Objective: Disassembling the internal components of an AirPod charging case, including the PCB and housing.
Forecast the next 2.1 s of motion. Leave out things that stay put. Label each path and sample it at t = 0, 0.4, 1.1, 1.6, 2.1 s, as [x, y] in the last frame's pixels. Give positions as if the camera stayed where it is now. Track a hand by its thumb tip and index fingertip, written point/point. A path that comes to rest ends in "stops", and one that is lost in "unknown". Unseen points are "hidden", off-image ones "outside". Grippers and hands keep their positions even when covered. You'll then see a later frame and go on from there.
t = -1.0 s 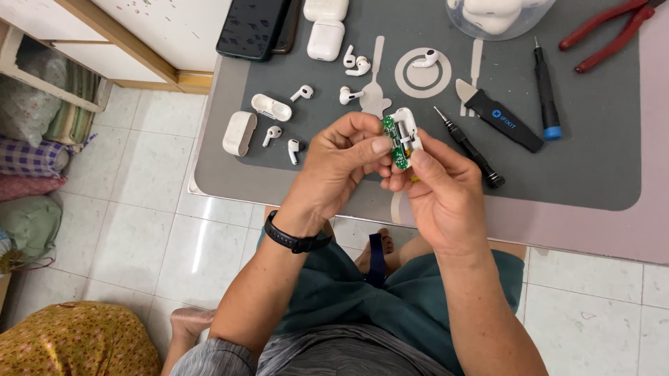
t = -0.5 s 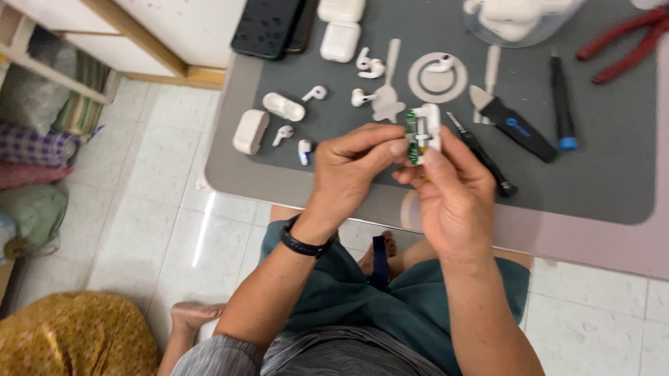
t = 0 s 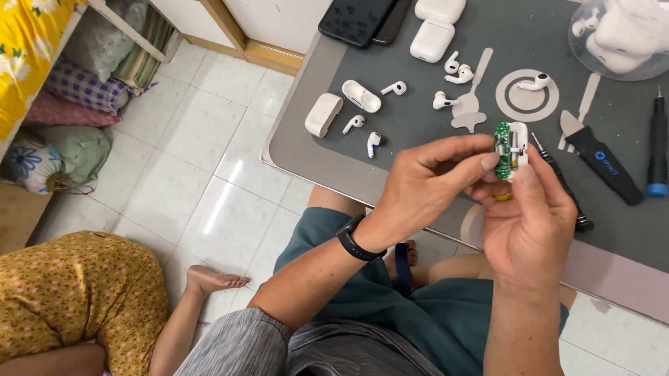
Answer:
white charging case insert with green circuit board: [510, 150] [499, 186] [467, 175] [474, 165] [478, 170]
left hand: [486, 166]/[496, 144] [464, 190]/[488, 154] [447, 185]/[456, 164] [456, 187]/[469, 155] [322, 136]/[320, 116]
right hand: [528, 174]/[517, 145] [525, 183]/[493, 184] [548, 189]/[545, 167] [545, 195]/[542, 178] [555, 196]/[543, 189]

